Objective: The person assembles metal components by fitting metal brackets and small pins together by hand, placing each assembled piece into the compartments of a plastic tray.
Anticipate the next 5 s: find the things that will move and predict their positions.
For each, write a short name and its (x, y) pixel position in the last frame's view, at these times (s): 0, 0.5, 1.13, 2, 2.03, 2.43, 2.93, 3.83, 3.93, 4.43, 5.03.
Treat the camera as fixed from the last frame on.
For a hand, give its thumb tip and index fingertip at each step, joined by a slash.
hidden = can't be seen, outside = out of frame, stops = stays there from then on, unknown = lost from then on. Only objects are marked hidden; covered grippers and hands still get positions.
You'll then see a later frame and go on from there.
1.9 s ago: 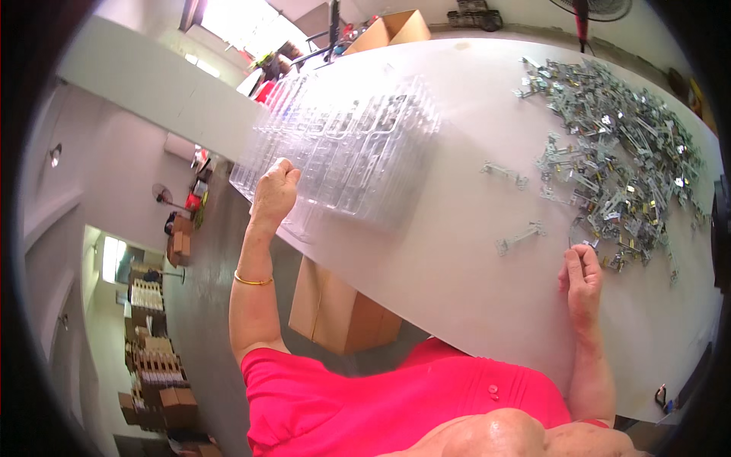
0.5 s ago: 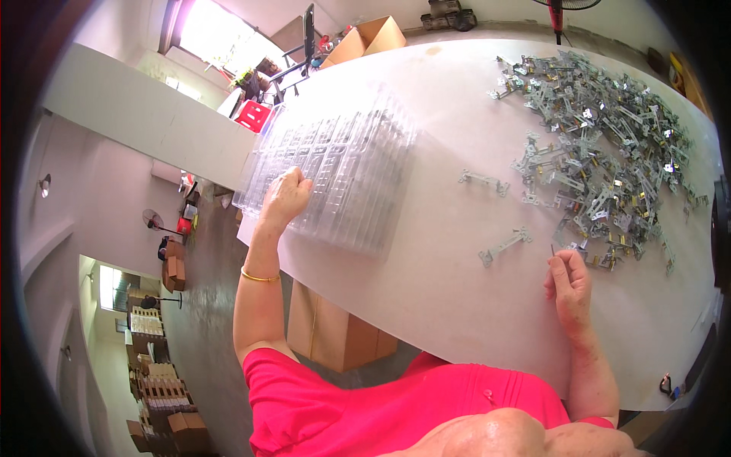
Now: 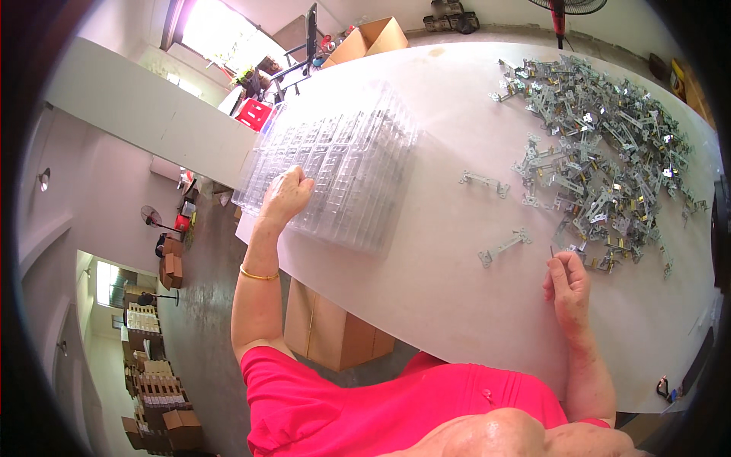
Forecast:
thin metal pin: (552, 252) (552, 251) (560, 249) (561, 252) (561, 252) (560, 252) (555, 251) (549, 249) (551, 249) (561, 251) (443, 285)
silver metal bracket: (505, 247) (505, 247) (505, 247) (505, 247) (505, 247) (505, 247) (505, 247) (488, 231) (490, 236) (288, 185) (242, 174)
left hand: (307, 181)/(301, 184) (308, 179)/(300, 183) (218, 193)/(225, 199) (237, 200)/(240, 201) (237, 200)/(240, 201) (234, 199)/(239, 204) (277, 201)/(274, 190) (481, 241)/(479, 229) (479, 244)/(478, 232) (289, 195)/(285, 185) (242, 175)/(240, 174)

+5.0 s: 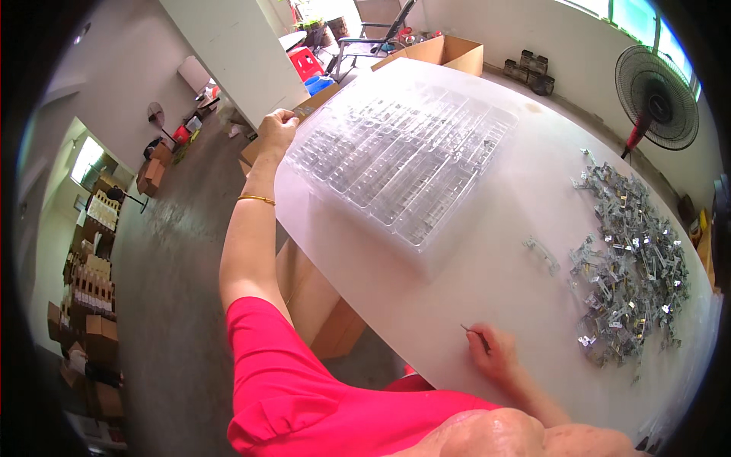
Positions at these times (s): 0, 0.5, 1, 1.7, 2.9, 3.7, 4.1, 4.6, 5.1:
thin metal pin: (466, 328) (469, 322) (472, 317) (480, 337) (557, 334) (551, 343) (572, 337) (557, 337) (556, 336)
silver metal bracket: (297, 117) (313, 118) (311, 128) hidden hidden hidden hidden hidden hidden
silver metal bracket: (541, 254) (541, 254) (541, 254) (541, 254) (550, 327) (542, 336) (547, 327) stops
left hand: (296, 118)/(293, 115) (310, 122)/(306, 121) (307, 127)/(306, 124) (510, 303)/(530, 300) (552, 323)/(549, 331) (541, 340)/(546, 335) (548, 320)/(549, 329) (549, 323)/(548, 331) (549, 331)/(548, 334)

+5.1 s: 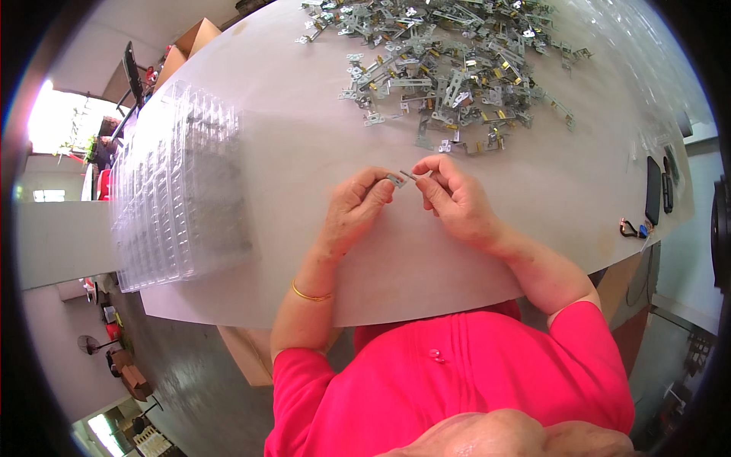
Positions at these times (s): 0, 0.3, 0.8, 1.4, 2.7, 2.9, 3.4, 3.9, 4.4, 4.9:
thin metal pin: (408, 175) (403, 177) (416, 171) (413, 198) (408, 181) (407, 182) (403, 184) (414, 181) (408, 174) (405, 176)
silver metal bracket: (394, 181) (405, 189) (417, 213) (404, 199) (393, 177) (392, 178) (398, 186) (408, 193) (386, 176) (401, 186)
left hand: (390, 181)/(398, 181) (400, 193)/(402, 191) (411, 216)/(411, 215) (396, 188)/(408, 199) (382, 175)/(392, 189) (383, 176)/(392, 189) (393, 187)/(392, 193) (408, 199)/(398, 195) (373, 170)/(382, 189) (391, 186)/(392, 196)
right hand: (420, 182)/(416, 177) (422, 181)/(409, 183) (422, 184)/(423, 187) (419, 204)/(422, 198) (417, 192)/(420, 195) (417, 191)/(420, 191) (416, 196)/(412, 174) (421, 189)/(419, 178) (418, 185)/(416, 185) (422, 180)/(415, 178)

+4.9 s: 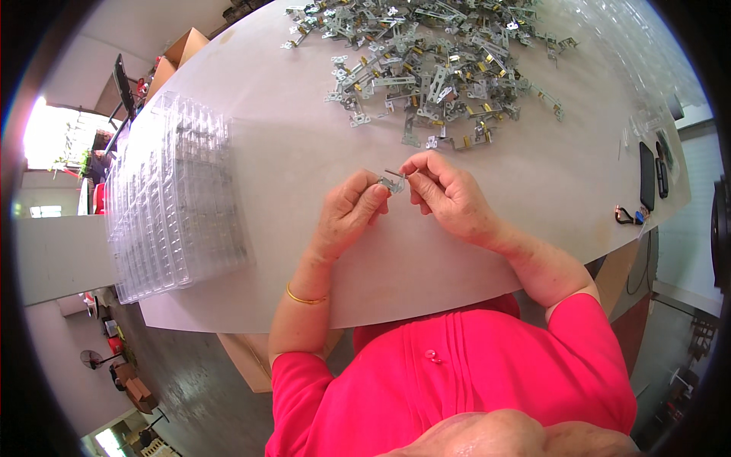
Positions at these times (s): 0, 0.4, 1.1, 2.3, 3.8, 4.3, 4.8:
thin metal pin: (394, 174) (397, 183) (403, 173) (405, 176) (394, 172) (408, 156) (409, 158)
silver metal bracket: (391, 184) (395, 195) (385, 185) (396, 166) (354, 157) (360, 154) (347, 149)
left hand: (381, 185)/(383, 195) (400, 204)/(393, 199) (390, 190)/(384, 178) (391, 187)/(382, 171) (351, 165)/(341, 168) (356, 164)/(350, 161) (348, 159)/(341, 156)
right hand: (412, 177)/(405, 176) (408, 190)/(402, 187) (411, 177)/(408, 178) (412, 182)/(412, 179) (406, 179)/(408, 180) (417, 164)/(417, 166) (417, 163)/(417, 167)

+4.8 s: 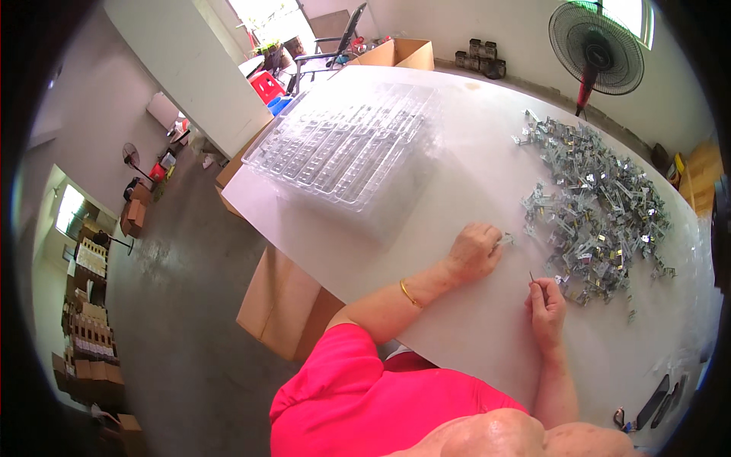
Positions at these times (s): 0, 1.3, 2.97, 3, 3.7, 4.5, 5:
thin metal pin: (532, 278) (535, 275) (537, 289) (537, 289) (534, 287) (517, 274) (515, 276)
silver metal bracket: (504, 240) (370, 79) (311, 101) (310, 101) hidden hidden hidden
left hand: (498, 246)/(497, 241) (359, 91)/(357, 91) (308, 101)/(302, 102) (308, 101)/(303, 102) (290, 85)/(286, 89) (498, 227)/(499, 215) (493, 177)/(490, 170)
right hand: (534, 285)/(531, 287) (536, 283)/(534, 285) (538, 297)/(537, 299) (538, 297)/(537, 300) (536, 294)/(534, 299) (519, 284)/(516, 285) (519, 285)/(516, 286)

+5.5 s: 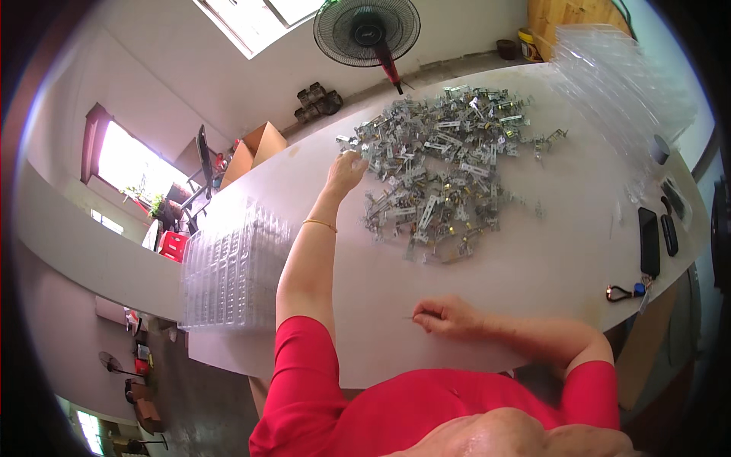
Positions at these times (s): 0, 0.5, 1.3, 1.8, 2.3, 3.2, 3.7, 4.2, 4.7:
thin metal pin: (408, 318) (402, 332) (403, 331) (399, 332) (401, 330) (400, 336) (401, 329) (404, 329) (406, 322)
left hand: (366, 163)/(358, 156) (378, 159)/(369, 145) (383, 162)/(371, 163) (385, 133)/(371, 121) (382, 149)/(381, 146) (352, 132)/(350, 136) (362, 162)/(360, 161) (434, 215)/(424, 207) (438, 201)/(432, 196)
right hand: (417, 321)/(417, 321) (415, 335)/(411, 332) (415, 334)/(413, 331) (412, 336)/(410, 331) (413, 333)/(410, 329) (411, 339)/(409, 335) (414, 333)/(412, 330) (417, 331)/(415, 328) (418, 326)/(415, 321)

